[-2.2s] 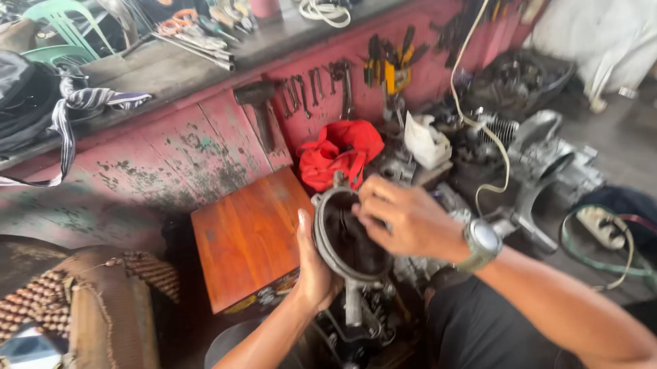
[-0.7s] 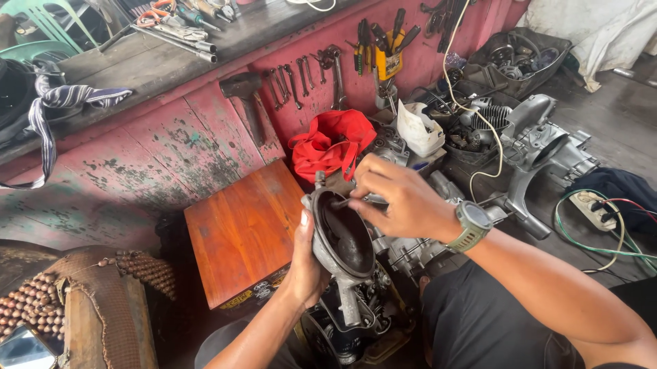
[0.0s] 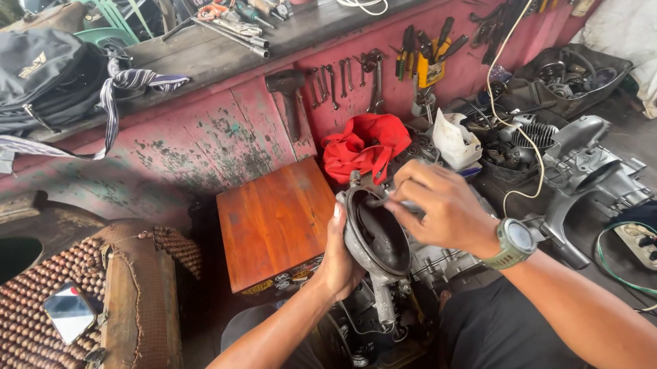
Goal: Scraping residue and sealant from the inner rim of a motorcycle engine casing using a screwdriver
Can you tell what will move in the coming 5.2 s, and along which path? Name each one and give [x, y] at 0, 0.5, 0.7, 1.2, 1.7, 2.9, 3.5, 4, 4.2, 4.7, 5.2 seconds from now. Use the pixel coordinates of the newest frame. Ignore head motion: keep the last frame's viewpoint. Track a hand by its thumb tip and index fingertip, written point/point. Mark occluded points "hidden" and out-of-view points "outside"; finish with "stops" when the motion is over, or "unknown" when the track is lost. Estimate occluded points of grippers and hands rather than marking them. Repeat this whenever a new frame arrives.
round grey metal engine cover: [376, 235] [376, 235] [372, 232] [376, 239] [373, 237] [367, 232] [364, 231] [363, 229] [362, 227] stops
small blue-handled scraping tool: [398, 202] [393, 203] [401, 194] [396, 197] [404, 186] [398, 199] [401, 209] [399, 213] [406, 208] [396, 217] [402, 234]
left hand: [334, 203]/[381, 198] [327, 206]/[378, 191] [318, 202]/[371, 188] [321, 202]/[378, 190] [320, 202]/[380, 191] [311, 197]/[369, 180] [314, 205]/[366, 188] [320, 218]/[366, 197] [321, 223]/[377, 183] [329, 236]/[374, 180] [328, 236]/[372, 180]
right hand: [390, 203]/[398, 204] [381, 202]/[394, 206] [394, 187]/[406, 196] [385, 196]/[395, 206] [398, 184]/[412, 198] [392, 201]/[402, 208] [394, 211]/[399, 205] [388, 214]/[404, 219] [394, 213]/[410, 213] [387, 227]/[403, 223] [398, 249]/[411, 244]

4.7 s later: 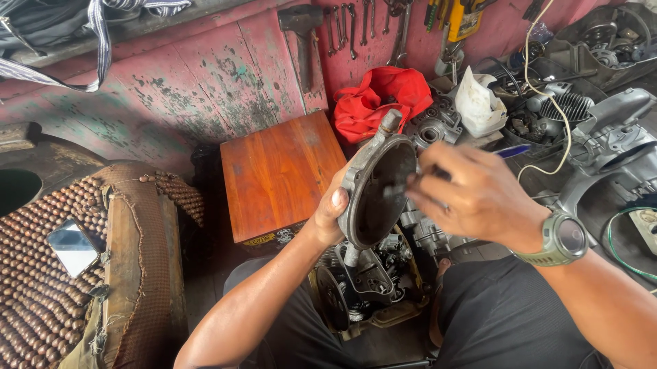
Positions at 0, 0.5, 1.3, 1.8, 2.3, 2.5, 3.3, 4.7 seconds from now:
round grey metal engine cover: [379, 191] [378, 190] [372, 183] [372, 179] [369, 187] [369, 188] [366, 177] [376, 184]
small blue-handled scraping tool: [419, 183] [423, 202] [406, 188] [405, 205] [412, 187] [408, 224] [438, 187] [411, 179]
left hand: [347, 198]/[399, 139] [345, 198]/[396, 139] [317, 177]/[371, 141] [314, 183]/[369, 138] [316, 219]/[387, 123] [317, 220]/[388, 129] [301, 168]/[376, 114] [325, 170]/[367, 150]
right hand: [407, 193]/[425, 190] [416, 218]/[431, 213] [401, 189]/[414, 192] [400, 211]/[410, 209] [410, 194]/[416, 184] [407, 229]/[410, 222] [446, 183]/[443, 178] [413, 183]/[409, 177]

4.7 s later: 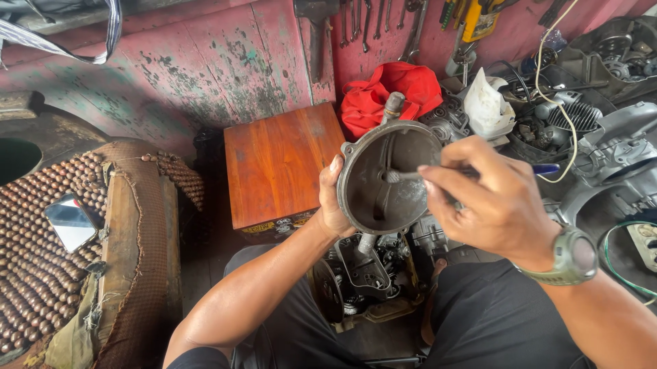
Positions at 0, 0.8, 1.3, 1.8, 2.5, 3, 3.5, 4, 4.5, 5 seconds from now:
round grey metal engine cover: [389, 177] [386, 173] [385, 168] [389, 167] [390, 167] [395, 176] [405, 187] stops
small blue-handled scraping tool: [427, 174] [461, 143] [464, 142] [459, 152] [446, 161] [425, 170] [436, 151] [436, 152] [429, 159] [480, 134]
left hand: [338, 160]/[382, 142] [324, 137]/[420, 126] [323, 137]/[416, 130] [333, 142]/[413, 132] [342, 143]/[399, 125] [343, 141]/[412, 137] [354, 148]/[419, 145] [355, 148]/[424, 146] [353, 149]/[421, 143] [345, 144]/[420, 147]
right hand: [429, 178]/[426, 172] [480, 144]/[470, 133] [477, 145]/[469, 137] [465, 150]/[475, 159] [447, 162]/[459, 170] [434, 173]/[434, 175] [444, 151]/[446, 155] [444, 150]/[452, 163] [437, 160]/[442, 167] [489, 137]/[488, 131]

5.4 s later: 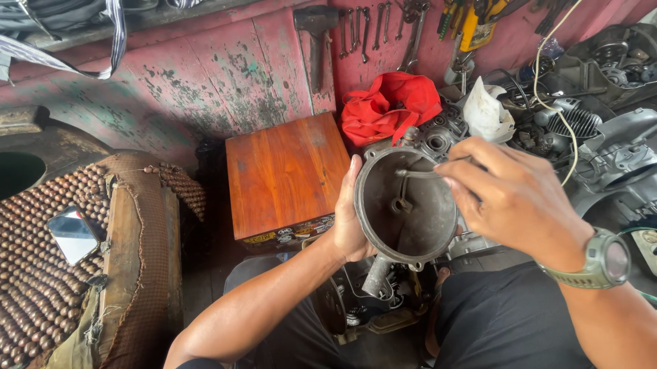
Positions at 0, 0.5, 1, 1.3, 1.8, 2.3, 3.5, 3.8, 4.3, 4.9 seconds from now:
small blue-handled scraping tool: [437, 174] [432, 186] [431, 181] [428, 174] [428, 177] [427, 179] [430, 177] [438, 176] [453, 159] [456, 152]
left hand: [356, 159]/[424, 164] [360, 165]/[430, 172] [357, 169]/[430, 181] [358, 161]/[425, 163] [356, 158]/[415, 153] [350, 158]/[413, 153] [355, 161]/[419, 158] [344, 158]/[417, 152] [352, 163]/[419, 164] [357, 164]/[415, 159]
right hand: [449, 176]/[442, 172] [434, 194]/[431, 181] [428, 188]/[429, 176] [427, 177]/[436, 175] [424, 179]/[431, 178] [426, 181]/[431, 177] [431, 178]/[435, 173] [437, 175]/[445, 175] [461, 154]/[469, 166] [462, 151]/[469, 154]

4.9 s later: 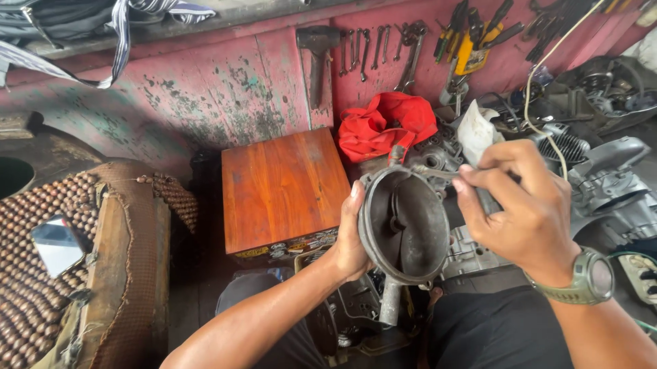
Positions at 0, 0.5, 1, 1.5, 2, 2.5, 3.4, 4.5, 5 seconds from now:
round grey metal engine cover: [403, 225] [401, 219] [395, 207] [389, 216] [392, 219] [391, 216] stops
small blue-handled scraping tool: [455, 176] [449, 186] [424, 190] [451, 176] [434, 190] [439, 194] [449, 186] [434, 202] [439, 212]
left hand: [356, 184]/[413, 180] [351, 178]/[415, 179] [347, 177]/[408, 179] [334, 169]/[421, 177] [346, 177]/[425, 186] [344, 179]/[405, 168] [336, 182]/[402, 167] [368, 213]/[406, 168] [361, 213]/[403, 166]
right hand: [460, 175]/[468, 179] [454, 191]/[456, 180] [426, 193]/[421, 184] [461, 176]/[455, 173] [454, 187]/[439, 190] [442, 193]/[454, 198] [459, 188]/[454, 190] [439, 203]/[444, 206] [442, 214]/[448, 218]

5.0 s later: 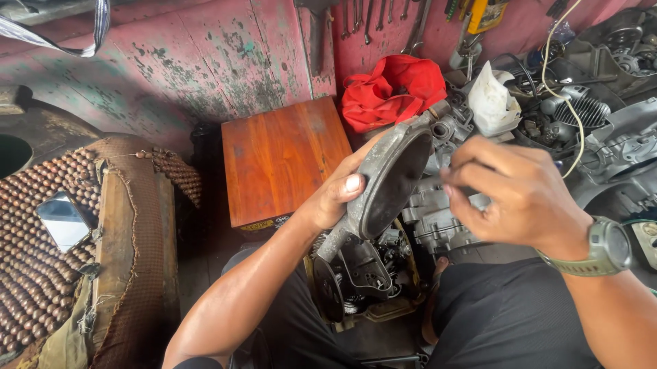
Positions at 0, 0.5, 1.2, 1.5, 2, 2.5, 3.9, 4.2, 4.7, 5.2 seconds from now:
round grey metal engine cover: [391, 180] [382, 169] [388, 177] [393, 180] [394, 179] [397, 182] [402, 185] [403, 191] [402, 193] [401, 198]
small blue-handled scraping tool: [446, 180] [444, 177] [433, 158] [435, 156] [450, 145] [442, 151] [440, 159] [443, 155] [447, 162] [487, 130]
left hand: [361, 182]/[408, 131] [331, 150]/[371, 138] [333, 143]/[393, 130] [341, 146]/[399, 135] [347, 153]/[397, 133] [351, 157]/[406, 130] [346, 142]/[394, 138] [353, 140]/[415, 140] [353, 138]/[410, 142] [353, 144]/[405, 150]
right hand: [448, 182]/[455, 186] [466, 177]/[454, 177] [459, 156]/[437, 157] [454, 161]/[436, 155] [479, 156]/[457, 149] [458, 153]/[451, 159] [453, 157]/[451, 165] [460, 156]/[452, 162] [457, 159]/[465, 175] [508, 134]/[503, 136]

